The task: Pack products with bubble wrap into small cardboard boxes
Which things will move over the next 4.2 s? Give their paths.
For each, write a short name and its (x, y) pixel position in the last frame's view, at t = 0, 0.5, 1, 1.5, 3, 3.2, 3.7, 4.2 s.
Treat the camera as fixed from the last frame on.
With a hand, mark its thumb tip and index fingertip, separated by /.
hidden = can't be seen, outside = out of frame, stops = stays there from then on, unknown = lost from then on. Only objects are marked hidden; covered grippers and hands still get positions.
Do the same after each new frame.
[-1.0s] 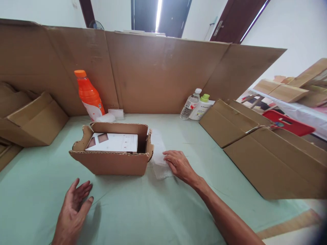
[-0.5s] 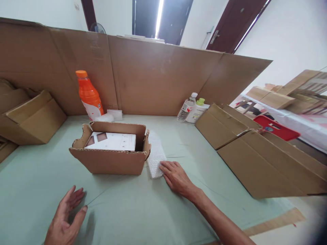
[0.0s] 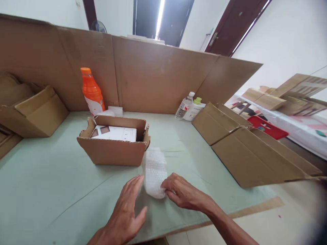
bubble wrap strip: (155, 174) (154, 182) (152, 188) (147, 188) (142, 126) (149, 134) (143, 136) (139, 134)
left hand: (139, 206)/(144, 181) (142, 192)/(142, 172) (142, 214)/(147, 193) (138, 193)/(134, 178) (87, 140)/(69, 117) (93, 144)/(100, 129) (95, 155)/(101, 140) (87, 161)/(74, 142)
right hand: (169, 191)/(165, 196) (167, 211)/(160, 198) (161, 203)/(154, 199) (157, 203)/(150, 194) (145, 122)/(146, 125) (151, 127)/(154, 131) (142, 132)/(141, 131) (160, 133)/(156, 131)

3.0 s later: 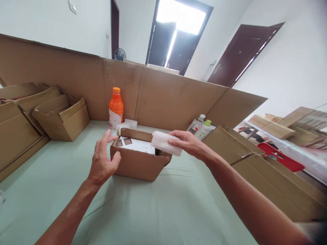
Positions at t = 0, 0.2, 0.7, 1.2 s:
bubble wrap strip: (166, 143) (169, 151) (162, 152) (160, 150)
left hand: (117, 151)/(110, 129) (123, 155)/(133, 143) (125, 165)/(136, 153) (118, 170)/(114, 151)
right hand: (169, 140)/(167, 143) (171, 145)/(174, 149) (162, 149)/(160, 147) (181, 151)/(175, 149)

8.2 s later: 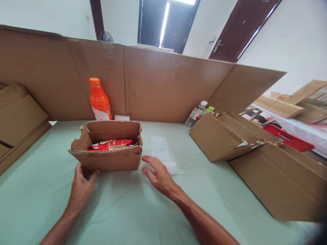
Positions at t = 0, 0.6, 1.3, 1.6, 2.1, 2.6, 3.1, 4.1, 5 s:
bubble wrap strip: (162, 152) (162, 152) (157, 180) (151, 196) (149, 192) (149, 198) (145, 211) (135, 240) (172, 155)
left hand: (98, 169)/(85, 158) (92, 215)/(83, 196) outside/(153, 213) (138, 235)/(143, 208) (139, 241)/(142, 214) (136, 224)/(137, 203) (133, 226)/(137, 204) outside/(120, 214) (80, 161)/(81, 141)
right hand: (147, 167)/(143, 157) (177, 184)/(172, 182) (165, 228)/(154, 221) (174, 233)/(168, 224) (160, 232)/(152, 229) (162, 241)/(153, 229) (160, 241)/(155, 226) outside/(143, 214) (165, 164)/(167, 161)

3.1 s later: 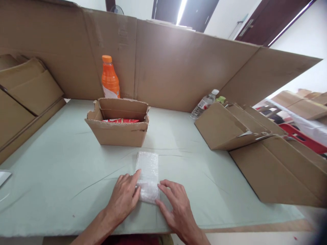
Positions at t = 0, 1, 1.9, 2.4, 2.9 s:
bubble wrap strip: (148, 177) (138, 193) (176, 135) (126, 128) (119, 128)
left hand: (137, 186)/(141, 171) (130, 194)/(127, 176) (97, 129)/(99, 110) (97, 136)/(97, 119) (97, 132)/(93, 113)
right hand: (158, 197)/(155, 187) (147, 197)/(146, 177) (169, 135)/(171, 135) (128, 120)/(128, 123) (123, 123)/(123, 125)

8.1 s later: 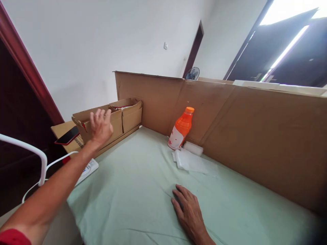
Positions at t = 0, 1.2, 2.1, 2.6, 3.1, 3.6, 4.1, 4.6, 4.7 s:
small cardboard box with red snack packets: (100, 128) (175, 228) (177, 196) (178, 182) stops
bubble wrap strip: (194, 163) (194, 163) (200, 163) outside outside outside outside outside outside
left hand: (111, 125)/(113, 113) (140, 217)/(138, 203) unknown
right hand: (174, 198)/(172, 191) outside (213, 163)/(213, 162) outside outside outside outside outside outside

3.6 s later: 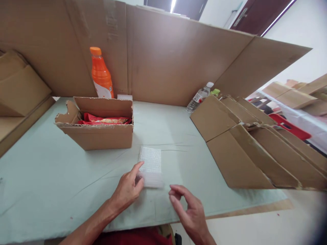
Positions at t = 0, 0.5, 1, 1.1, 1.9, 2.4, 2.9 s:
bubble wrap strip: (151, 167) (149, 170) (143, 176) (142, 173) (147, 148) (100, 131) (98, 129)
left hand: (140, 178)/(143, 162) (139, 188)/(147, 173) (133, 181)/(133, 166) (130, 182)/(126, 166) (93, 144)/(82, 124) (77, 141)/(71, 121) (78, 138)/(66, 118)
right hand: (171, 194)/(168, 187) (158, 183)/(150, 182) (152, 186)/(147, 182) (151, 180)/(146, 178) (148, 150)/(149, 152) (109, 128)/(106, 132) (108, 126)/(107, 130)

